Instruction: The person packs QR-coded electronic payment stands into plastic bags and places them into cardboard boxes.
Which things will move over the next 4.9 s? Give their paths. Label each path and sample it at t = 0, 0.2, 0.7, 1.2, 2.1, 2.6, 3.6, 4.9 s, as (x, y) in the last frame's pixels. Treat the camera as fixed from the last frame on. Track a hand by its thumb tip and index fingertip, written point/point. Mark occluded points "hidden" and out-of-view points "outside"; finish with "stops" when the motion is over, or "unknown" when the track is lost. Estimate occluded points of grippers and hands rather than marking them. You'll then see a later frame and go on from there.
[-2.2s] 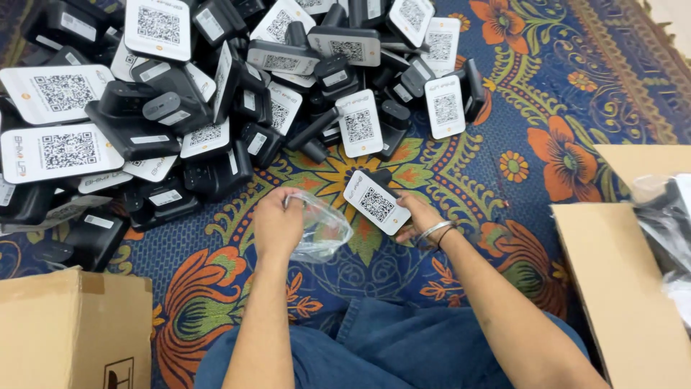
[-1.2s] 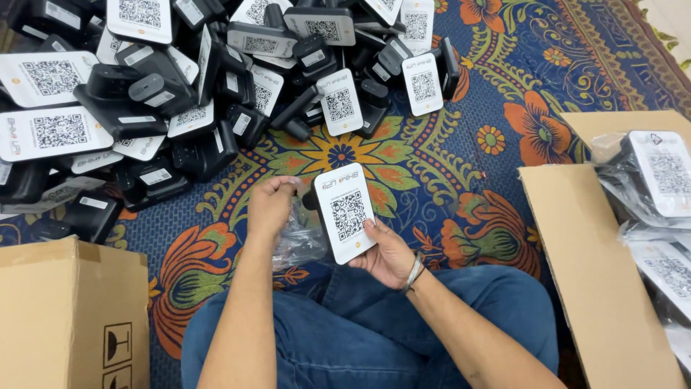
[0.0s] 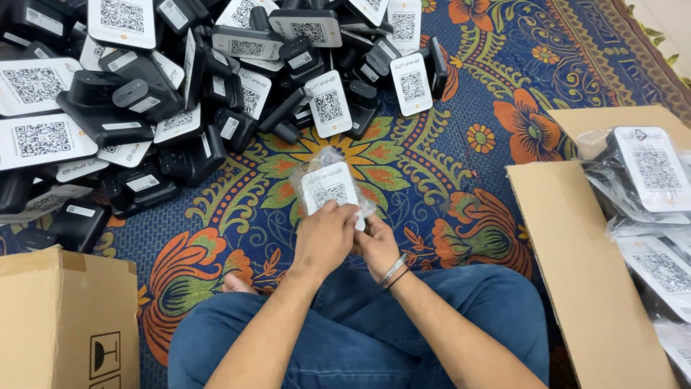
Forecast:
black payment stand with white QR face: (331, 194) (306, 210) (340, 189) (305, 180) (332, 188) (347, 206) (425, 218) outside
clear plastic bag: (329, 184) (304, 206) (349, 206) (322, 197) (337, 208) (348, 223) (420, 217) outside
left hand: (354, 219)/(356, 211) (361, 221)/(365, 218) (321, 195)/(324, 213) (307, 189)/(315, 189) (329, 202)/(335, 201) (328, 247)/(326, 228) (383, 230)/(392, 217) (663, 184)/outside
right hand: (353, 227)/(350, 211) (343, 241)/(339, 229) (369, 209)/(361, 198) (378, 204)/(380, 204) (371, 209)/(359, 228) (359, 237)/(365, 243) (409, 251)/(404, 221) outside

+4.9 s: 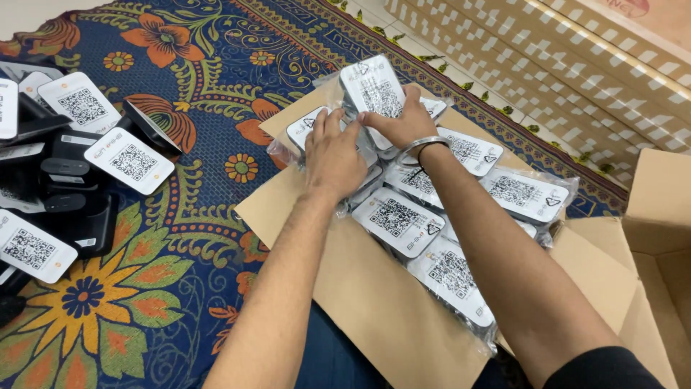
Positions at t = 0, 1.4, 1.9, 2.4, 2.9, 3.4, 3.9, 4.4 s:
clear plastic bag: hidden hidden hidden hidden outside outside outside (62, 374)
left hand: (353, 150)/(357, 116) (311, 166)/(280, 134) outside unknown
right hand: (361, 119)/(408, 89) (353, 125)/(381, 81) outside/(45, 380) outside outside outside outside (142, 291)/(132, 297)

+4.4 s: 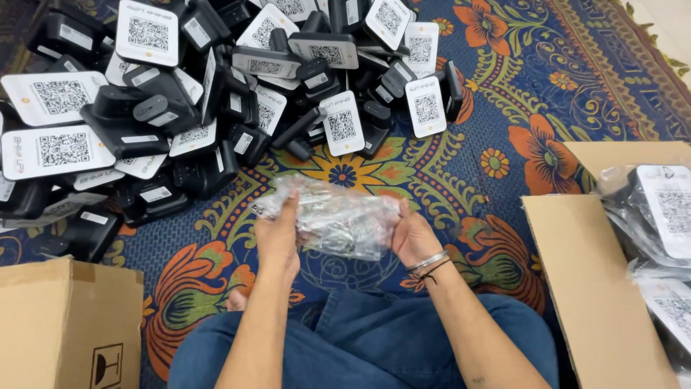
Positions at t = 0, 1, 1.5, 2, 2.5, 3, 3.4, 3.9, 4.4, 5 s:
black payment stand with white QR face: (342, 124) (342, 124) (342, 124) (342, 124) (343, 125) (353, 157) (397, 195) (356, 232) (347, 253) (354, 229)
clear plastic bag: (329, 218) (326, 242) (329, 241) (328, 228) (331, 203) (324, 213) (334, 224) (309, 228) (289, 201) (325, 194)
left hand: (296, 195)/(301, 196) (370, 247)/(345, 231) (356, 246)/(347, 237) (309, 213)/(304, 208) (304, 188)/(301, 183) (313, 199)/(309, 196) (317, 199)/(315, 206) (309, 210)/(316, 217) (321, 217)/(317, 211) (363, 244)/(360, 244)
right hand: (401, 203)/(389, 201) (368, 225)/(361, 237) (358, 241)/(367, 229) (368, 179)/(358, 180) (350, 143)/(356, 149) (374, 170)/(377, 169) (418, 219)/(407, 216) (380, 246)/(371, 235) (372, 255)/(364, 253) (378, 248)/(373, 247)

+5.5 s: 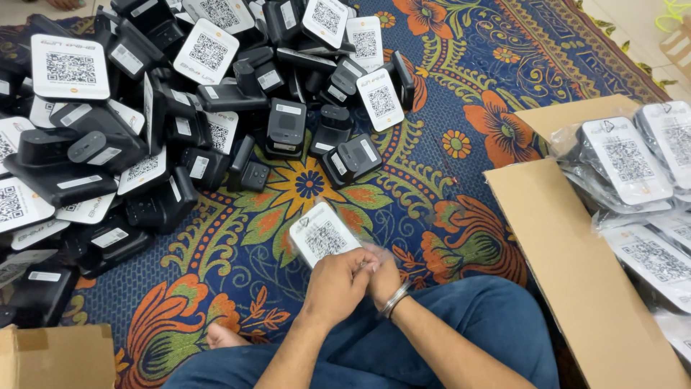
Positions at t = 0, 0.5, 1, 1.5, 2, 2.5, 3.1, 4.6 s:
black payment stand with white QR face: (325, 237) (324, 231) (314, 246) (324, 236) (309, 226) (318, 229) (336, 241) outside
clear plastic bag: (328, 236) (335, 245) (312, 246) (334, 248) (327, 243) (329, 249) (337, 252) outside
left hand: (374, 267)/(374, 266) (273, 213)/(268, 217) (317, 238)/(277, 257) (338, 244)/(341, 248) (322, 236)/(319, 234) (322, 238)/(323, 236) (321, 274)/(315, 261) (660, 307)/(682, 273)
right hand: (362, 252)/(351, 255) (353, 250)/(348, 237) (347, 261)/(338, 246) (351, 244)/(344, 235) (365, 229)/(382, 215) (380, 215)/(368, 240) (354, 270)/(363, 232) (632, 297)/outside

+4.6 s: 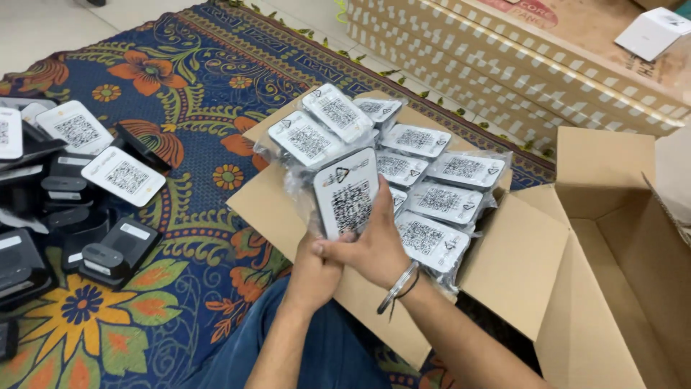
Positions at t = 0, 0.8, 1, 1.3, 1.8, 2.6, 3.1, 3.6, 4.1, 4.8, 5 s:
black payment stand with white QR face: (349, 197) (375, 78) (369, 90) (361, 91) (361, 93) (361, 88) stops
clear plastic bag: (341, 194) (371, 81) (367, 91) stops
clear plastic bag: hidden hidden hidden hidden hidden hidden hidden outside hidden outside (112, 314)
left hand: (345, 239)/(344, 209) (357, 177)/(348, 137) (358, 167)/(346, 135) (357, 166)/(342, 137) (356, 169)/(341, 139) (167, 224)/(132, 182) outside outside unknown
right hand: (319, 246)/(379, 171) (368, 109)/(397, 72) (366, 115)/(391, 70) (359, 118)/(380, 80) (355, 119)/(382, 82) (174, 229)/(163, 206) outside outside outside (25, 368)/(30, 377) (148, 297)/(161, 303)

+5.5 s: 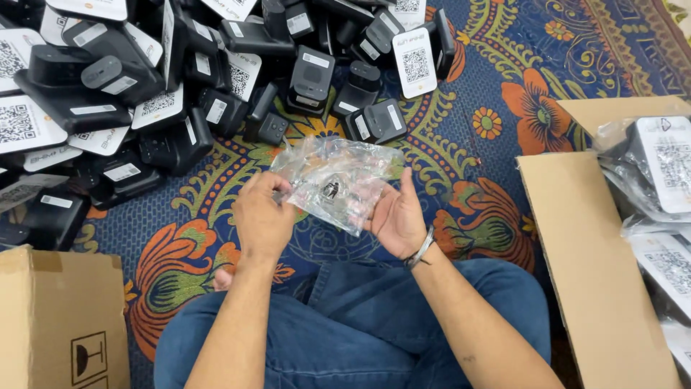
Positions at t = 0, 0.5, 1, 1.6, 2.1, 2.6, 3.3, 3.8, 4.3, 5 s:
black payment stand with white QR face: (377, 122) (377, 122) (377, 122) (368, 128) (377, 156) (367, 200) (357, 254) (348, 221) (348, 223) (357, 210)
clear plastic bag: (335, 180) (345, 205) (315, 171) (278, 167) (270, 204) (270, 195) (280, 191) (266, 195) (265, 194) (317, 175)
left hand: (285, 198)/(284, 187) (366, 240)/(327, 192) (276, 167)/(278, 154) (295, 169)/(294, 165) (296, 168)/(288, 186) (307, 192)/(302, 184) (286, 192)/(290, 183) (309, 184)/(313, 183) (318, 188)/(316, 186) (310, 178)/(310, 180)
right hand: (392, 168)/(364, 166) (356, 199)/(359, 207) (339, 213)/(351, 171) (394, 143)/(377, 94) (383, 190)/(400, 133) (386, 219)/(385, 194) (372, 264)/(368, 237) (366, 239)/(364, 222) (360, 232)/(356, 218) (373, 214)/(368, 209)

